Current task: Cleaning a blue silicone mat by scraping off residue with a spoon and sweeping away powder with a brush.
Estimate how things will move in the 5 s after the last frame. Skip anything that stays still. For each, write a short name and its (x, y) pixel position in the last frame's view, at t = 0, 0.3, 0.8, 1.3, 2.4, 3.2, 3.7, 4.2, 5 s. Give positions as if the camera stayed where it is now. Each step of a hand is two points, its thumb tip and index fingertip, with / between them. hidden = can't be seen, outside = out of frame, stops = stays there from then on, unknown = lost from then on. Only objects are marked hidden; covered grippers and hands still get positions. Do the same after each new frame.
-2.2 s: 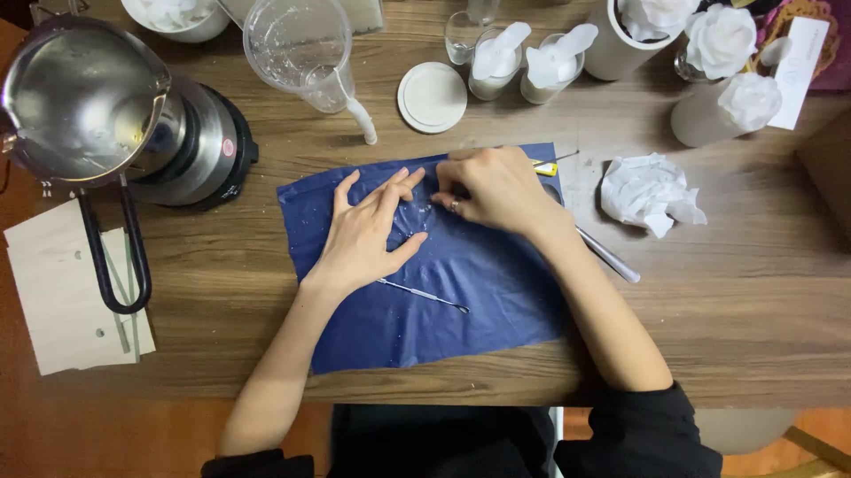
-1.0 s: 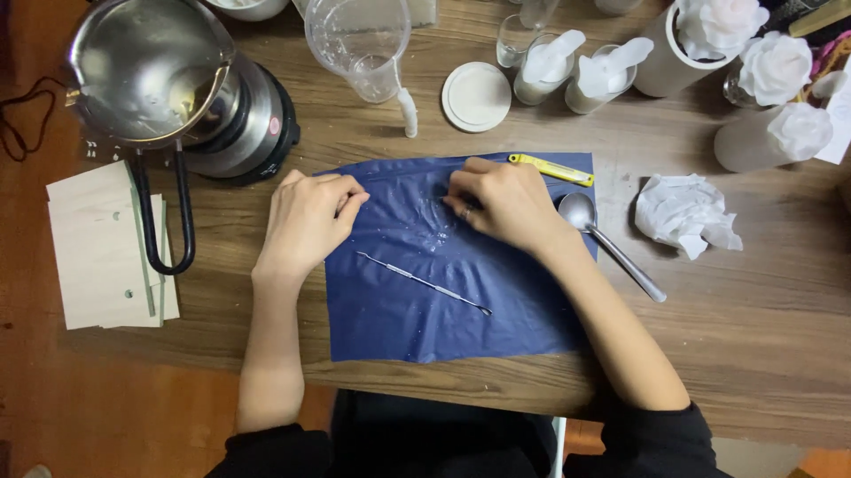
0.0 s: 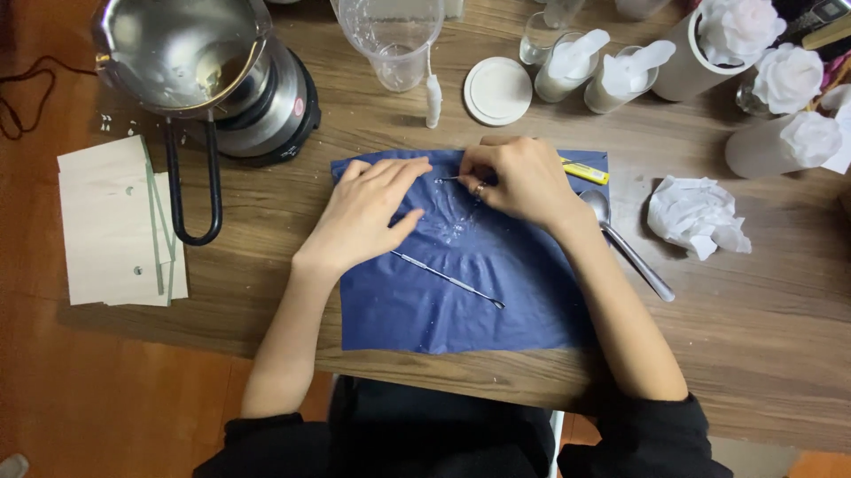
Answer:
thin metal scraping tool: (516, 167) (528, 202) (526, 187) (511, 165) (508, 167) (561, 202) (563, 202) (561, 206) (542, 198)
left hand: (415, 213)/(433, 169) (404, 206)/(429, 162) (385, 194)/(411, 150) (399, 221)/(415, 143) (397, 219)/(410, 139) (457, 250)/(436, 156) (446, 247)/(434, 158) (446, 258)/(439, 158) (429, 201)/(440, 204)
right hand: (469, 187)/(475, 178) (468, 227)/(472, 215) (468, 216)/(475, 205) (454, 200)/(458, 187) (456, 197)/(461, 187) (496, 244)/(511, 199) (505, 244)/(513, 198) (503, 251)/(514, 199) (483, 207)/(492, 204)

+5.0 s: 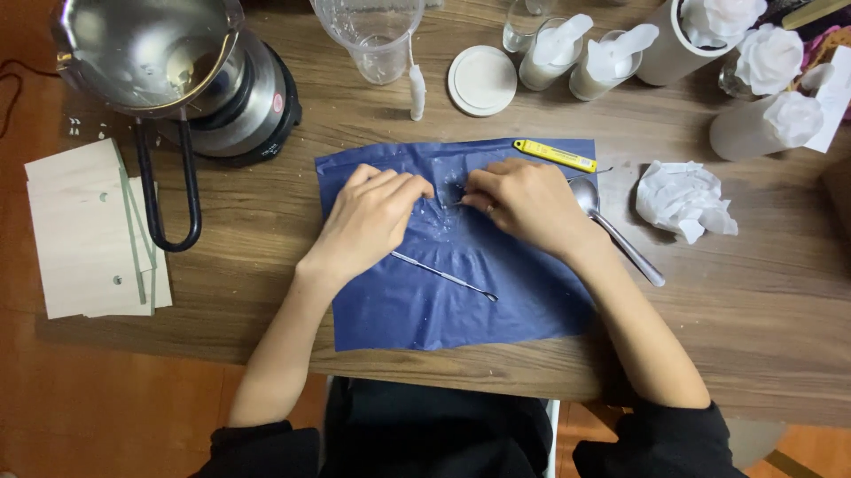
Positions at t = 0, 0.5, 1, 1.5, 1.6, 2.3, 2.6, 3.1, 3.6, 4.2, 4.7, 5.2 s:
thin metal scraping tool: (528, 187) (542, 187) (547, 188) (548, 187) (544, 188) (553, 191) (542, 192) (535, 201) (530, 195) (446, 147) (476, 152) (448, 143)
left hand: (413, 194)/(425, 197) (449, 206)/(446, 210) (451, 203)/(447, 209) (445, 207)/(445, 213) (448, 219)/(452, 215) (432, 202)/(447, 217) (438, 200)/(434, 228) (435, 194)/(445, 212) (360, 166)/(358, 193) (340, 218)/(327, 161) (340, 235)/(327, 157) (340, 234)/(327, 158)
right hand: (469, 199)/(479, 196) (472, 200)/(485, 201) (483, 190)/(495, 193) (484, 195)/(492, 196) (479, 197)/(488, 197) (494, 208)/(501, 208) (477, 203)/(491, 208) (472, 199)/(482, 212) (473, 203)/(486, 207) (393, 165)/(400, 165) (424, 176)/(435, 177) (394, 176)/(408, 177)

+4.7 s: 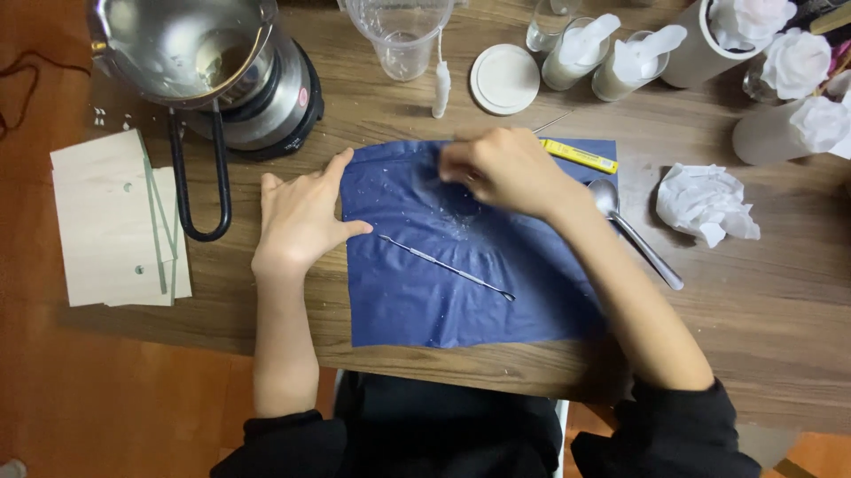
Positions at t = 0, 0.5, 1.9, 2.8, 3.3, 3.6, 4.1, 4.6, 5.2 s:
thin metal scraping tool: (499, 151) (470, 142) stops
left hand: (360, 232)/(349, 155) (359, 231)/(349, 155) (377, 205)/(393, 173) (376, 205)/(391, 173) (378, 205)/(388, 166) stops
right hand: (446, 175)/(457, 176) (415, 175)/(429, 175) (417, 168)/(432, 170) (416, 164)/(429, 172) (412, 164)/(428, 168) (418, 171)/(432, 174) stops

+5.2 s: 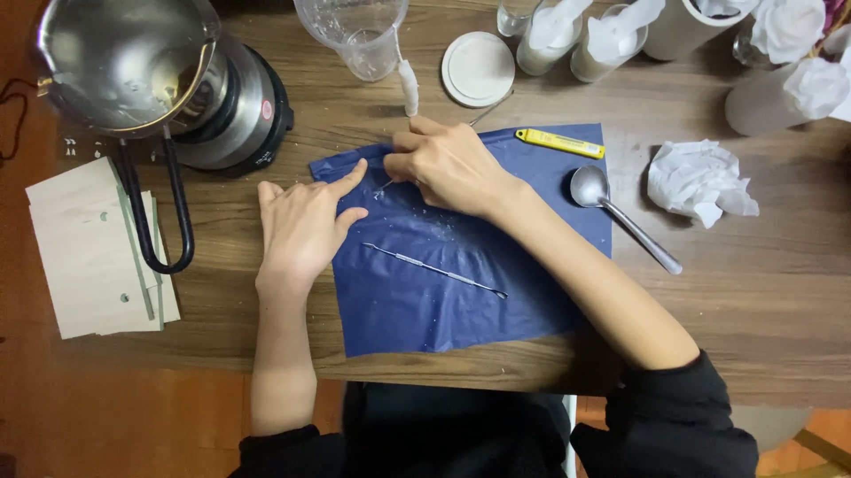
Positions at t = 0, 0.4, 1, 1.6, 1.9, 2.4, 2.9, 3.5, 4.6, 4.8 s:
thin metal scraping tool: (445, 142) (446, 142) (447, 141) (446, 141) (437, 146) (423, 143) (419, 150) (410, 160) (412, 150) (410, 144)
left hand: (358, 212)/(365, 167) (357, 213)/(366, 168) (356, 212)/(365, 168) (358, 213)/(367, 167) (330, 215)/(338, 175) (336, 231)/(337, 171) stops
right hand: (395, 172)/(410, 177) (395, 170)/(409, 177) (395, 175)/(412, 180) (396, 177)/(407, 180) (382, 168)/(395, 171) (369, 168)/(381, 172) (367, 176)/(379, 182) (360, 180)/(373, 184) (363, 177)/(374, 182) (365, 173)/(370, 178)

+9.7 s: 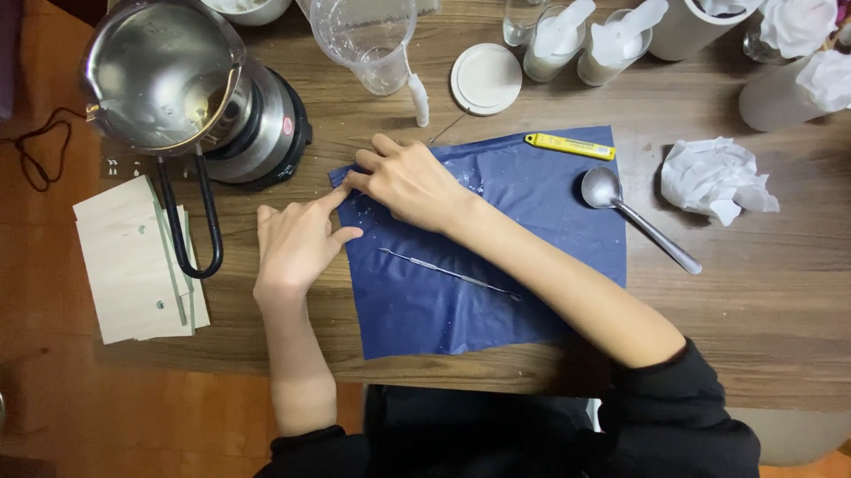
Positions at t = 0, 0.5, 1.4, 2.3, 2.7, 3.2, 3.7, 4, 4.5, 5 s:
thin metal scraping tool: (414, 157) (419, 158) (433, 157) (428, 168) (432, 174) (443, 186) (458, 189) (458, 209) (466, 188) (455, 210)
left hand: (354, 233)/(349, 188) (353, 234)/(350, 180) (355, 233)/(351, 179) (357, 235)/(342, 174) (359, 237)/(343, 173) (357, 237)/(342, 173) (391, 214)/(389, 176) (392, 217)/(393, 179) (389, 221)/(393, 178) (396, 230)/(392, 178)
right hand: (365, 185)/(364, 185) (377, 194)/(377, 193) (390, 190)/(393, 189) (383, 200)/(382, 196) (388, 212)/(393, 211) (403, 225)/(412, 225) (423, 203)/(432, 205) (426, 223)/(437, 225) (420, 211)/(429, 216) (427, 226)/(436, 229)

